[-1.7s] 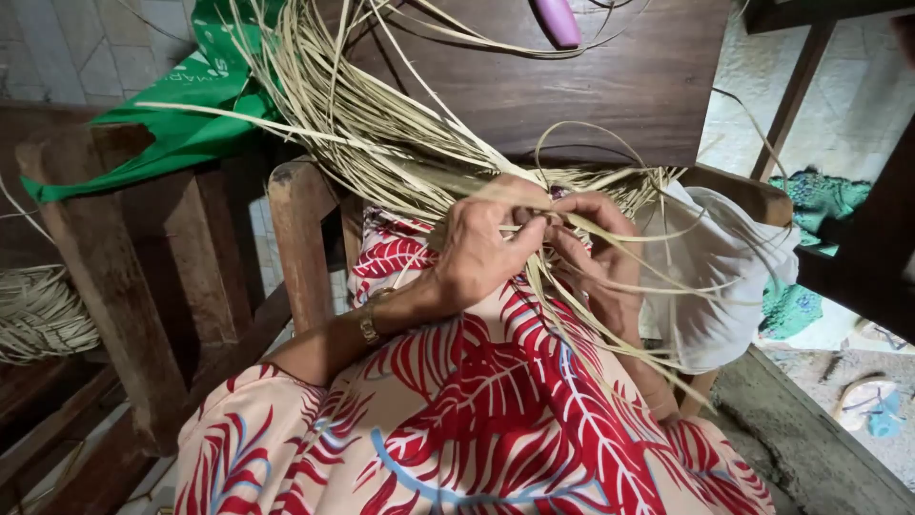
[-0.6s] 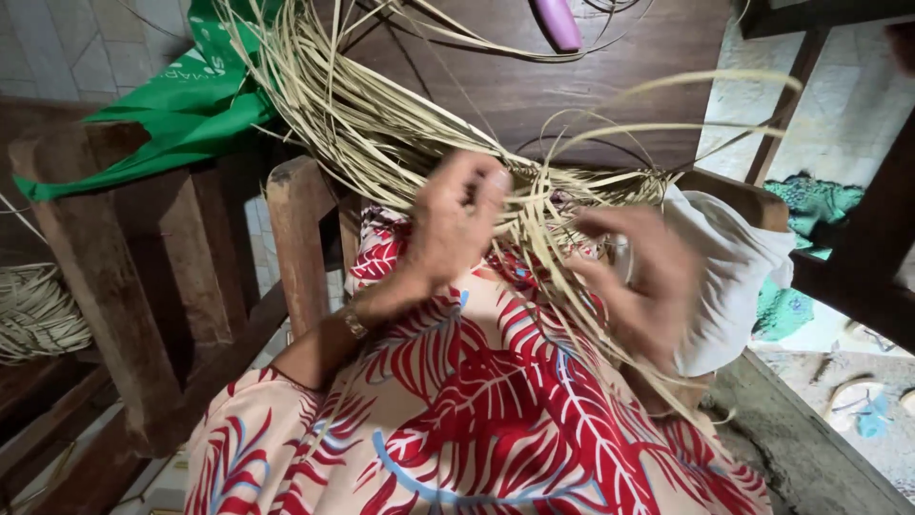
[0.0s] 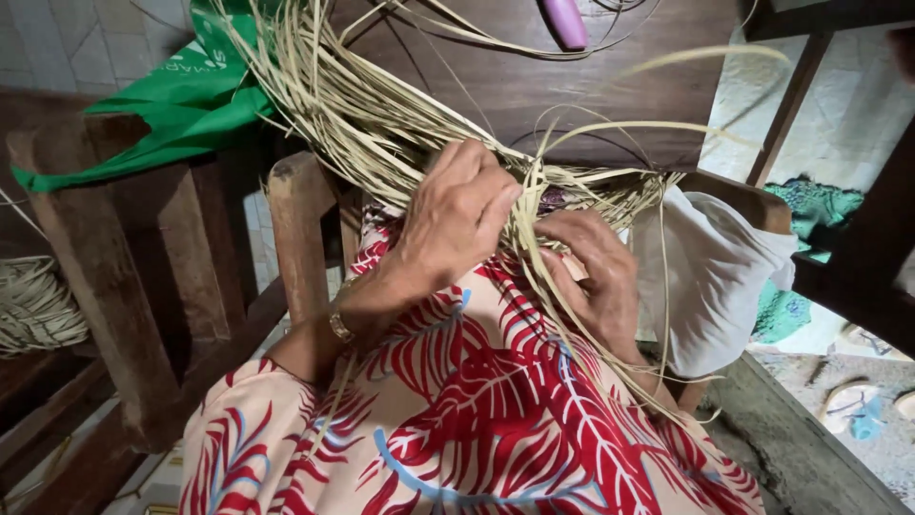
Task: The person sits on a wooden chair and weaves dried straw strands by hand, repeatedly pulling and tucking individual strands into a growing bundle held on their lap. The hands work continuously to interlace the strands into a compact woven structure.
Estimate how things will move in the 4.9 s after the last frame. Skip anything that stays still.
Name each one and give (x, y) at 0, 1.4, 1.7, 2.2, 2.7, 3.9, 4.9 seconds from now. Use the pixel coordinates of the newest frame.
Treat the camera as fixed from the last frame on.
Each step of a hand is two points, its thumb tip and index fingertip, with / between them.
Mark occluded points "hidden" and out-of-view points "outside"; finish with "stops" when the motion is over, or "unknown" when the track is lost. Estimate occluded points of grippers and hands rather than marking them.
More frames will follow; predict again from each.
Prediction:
left hand: (513, 191)/(503, 203) (514, 227)/(514, 233) (516, 231)/(520, 232) (515, 228)/(512, 231) (520, 221)/(518, 226) (524, 215)/(526, 214) (525, 231)/(533, 236)
right hand: (541, 251)/(537, 230) (542, 215)/(538, 214) (536, 218)/(539, 212) (539, 204)/(538, 207) (539, 229)/(537, 213) (552, 230)/(550, 224) (555, 241)/(554, 242)

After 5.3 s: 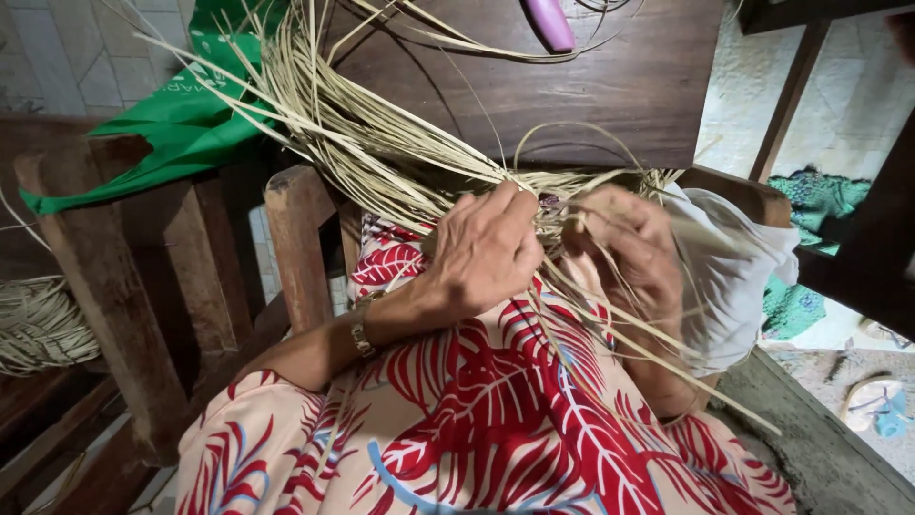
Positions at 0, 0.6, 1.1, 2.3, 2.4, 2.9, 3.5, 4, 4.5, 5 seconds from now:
left hand: (516, 232)/(527, 229) (516, 226)/(528, 230) (525, 227)/(531, 230) (531, 224)/(529, 232) (529, 220)/(529, 227) (537, 233)/(532, 238) (532, 225)/(528, 215) (532, 218)/(536, 215) (528, 224)/(522, 228) (543, 221)/(538, 230)
right hand: (578, 213)/(570, 212) (545, 250)/(543, 243) (556, 234)/(552, 235) (557, 221)/(555, 219) (556, 244)/(550, 240) (792, 307)/(745, 281) (554, 224)/(551, 201) (538, 225)/(543, 204) (540, 234)/(538, 210) (531, 347)/(531, 324)

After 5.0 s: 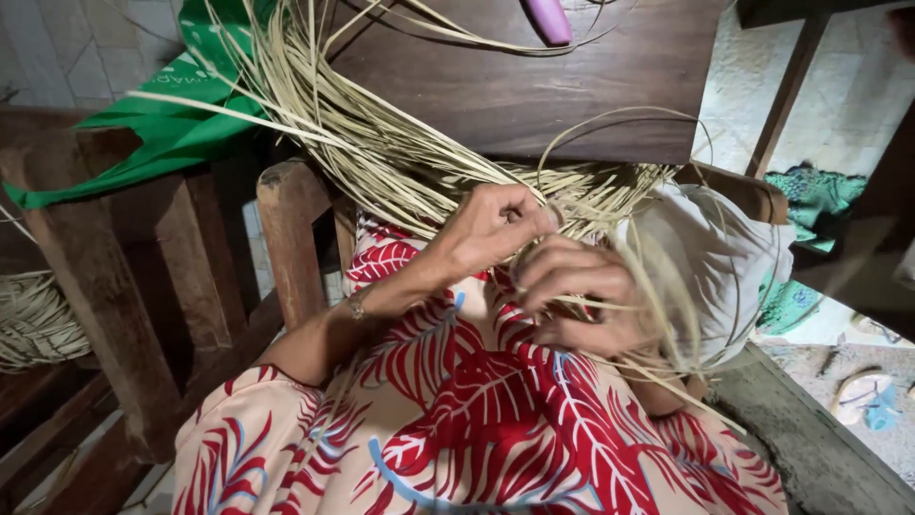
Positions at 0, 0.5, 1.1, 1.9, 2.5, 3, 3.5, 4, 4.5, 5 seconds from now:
partly woven bundle of dried straw strands: (480, 176) (481, 173) (503, 210) (585, 228) outside outside outside outside outside outside
left hand: (544, 222)/(539, 230) (515, 249)/(529, 226) (465, 237)/(513, 138) (415, 174)/(453, 130) outside outside (484, 101)/(490, 105) (479, 97)/(487, 96) (468, 82)/(480, 85) (492, 89)/(513, 83)
right hand: (531, 348)/(532, 325) (555, 288)/(552, 274) (572, 287)/(562, 286) (808, 323)/(817, 302) (819, 247)/(813, 207) (568, 135)/(568, 142) (490, 151)/(515, 150) (501, 98)/(505, 126) (501, 94)/(507, 110) (541, 90)/(541, 83)

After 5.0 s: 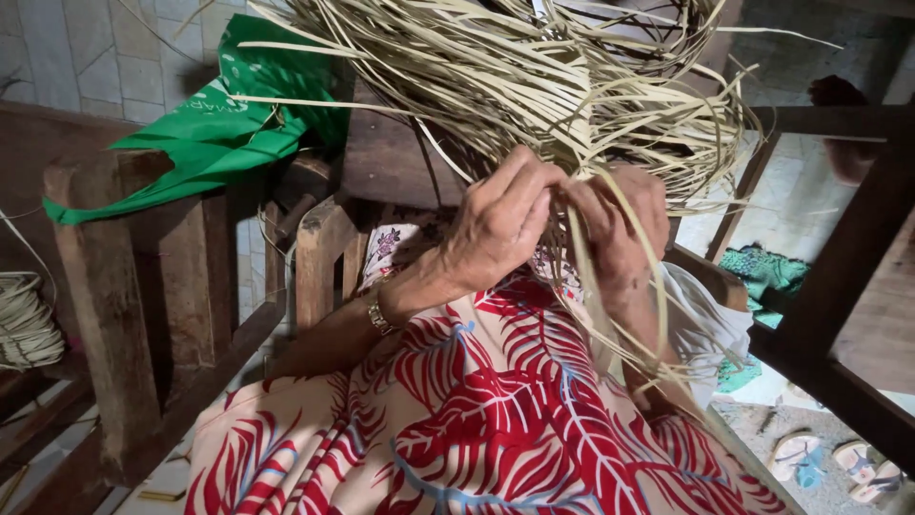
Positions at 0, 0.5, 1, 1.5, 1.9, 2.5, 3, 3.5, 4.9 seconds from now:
partly woven bundle of dried straw strands: (566, 97) (575, 95) (569, 95) (573, 90) (598, 60) (620, 52) (629, 62) (617, 72) (592, 102)
left hand: (544, 186)/(563, 186) (557, 161)/(571, 174) (563, 189)/(568, 185) (562, 184)/(573, 178) (598, 160)/(615, 152) (623, 132)/(637, 148) (635, 157)/(641, 164) (619, 168)/(621, 169) (593, 190)/(585, 184)
right hand: (574, 184)/(577, 181) (578, 194)/(582, 198) (564, 198)/(563, 199) (576, 178)/(574, 182) (619, 167)/(617, 138) (625, 180)/(629, 169) (679, 147)/(662, 163) (643, 149)/(637, 135) (602, 198)/(607, 174)

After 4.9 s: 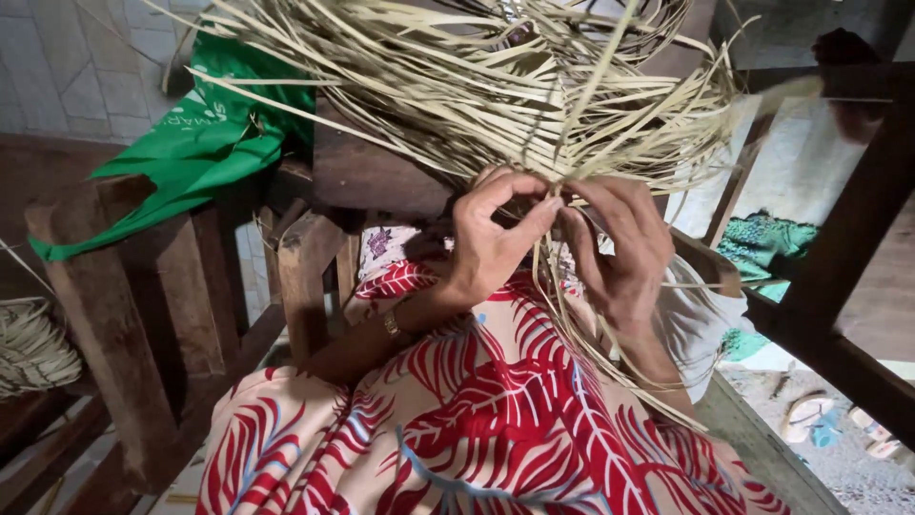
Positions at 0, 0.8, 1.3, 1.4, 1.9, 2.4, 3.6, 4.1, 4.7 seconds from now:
partly woven bundle of dried straw strands: (549, 112) (544, 115) (541, 122) (544, 120) (548, 111) (540, 124) (516, 139) stops
left hand: (557, 202)/(550, 196) (555, 206)/(547, 212) (506, 187)/(515, 186) (491, 179)/(493, 175) (262, 48)/(80, 72) (539, 117)/(509, 119) (520, 91)/(501, 87) (514, 89)/(510, 90) (517, 92)/(512, 107)
right hand: (568, 210)/(571, 185) (846, 267)/(862, 278) (772, 370)/(728, 350) (813, 370)/(782, 337) (614, 178)/(605, 147) (585, 166)/(603, 130) (515, 203)/(521, 186) (546, 182)/(556, 196) (556, 165)/(564, 185)

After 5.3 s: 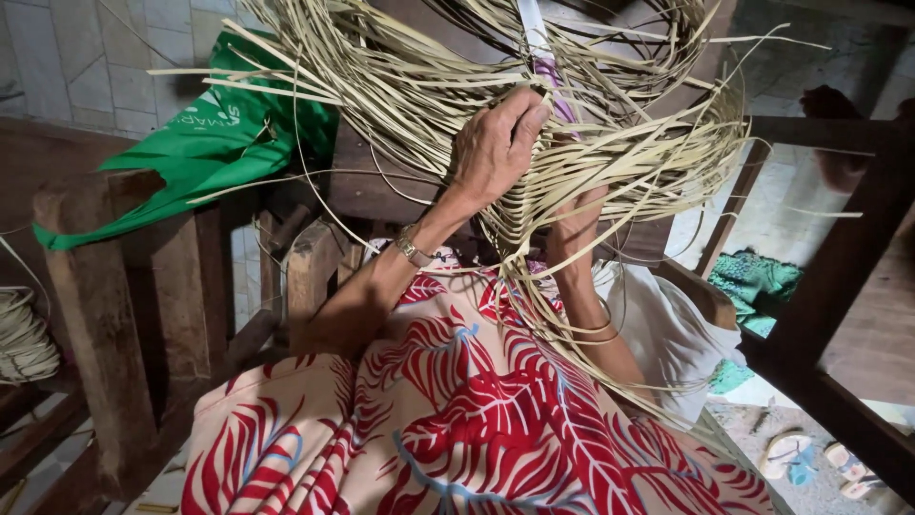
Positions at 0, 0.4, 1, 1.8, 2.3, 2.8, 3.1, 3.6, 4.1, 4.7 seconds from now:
partly woven bundle of dried straw strands: (532, 157) (534, 151) (543, 151) (543, 154) (544, 151) (551, 154) (551, 154) (553, 155) (560, 157) (558, 162)
left hand: (540, 112)/(535, 125) (541, 104)/(537, 114) (552, 108)/(546, 109) (552, 110)/(546, 111) (551, 108)/(548, 104) (554, 113)/(550, 111) (558, 111)/(553, 111) (562, 113)/(554, 113) (585, 179)/(601, 147) (549, 183)/(542, 173)
right hand: (561, 184)/(578, 159) (547, 212)/(559, 208) (534, 233)/(560, 194) (559, 206)/(573, 215) (560, 198)/(574, 211) (535, 234)/(549, 222) (536, 231)/(549, 225) (543, 232)/(551, 230) (551, 236)/(554, 230) (558, 240)/(555, 229)

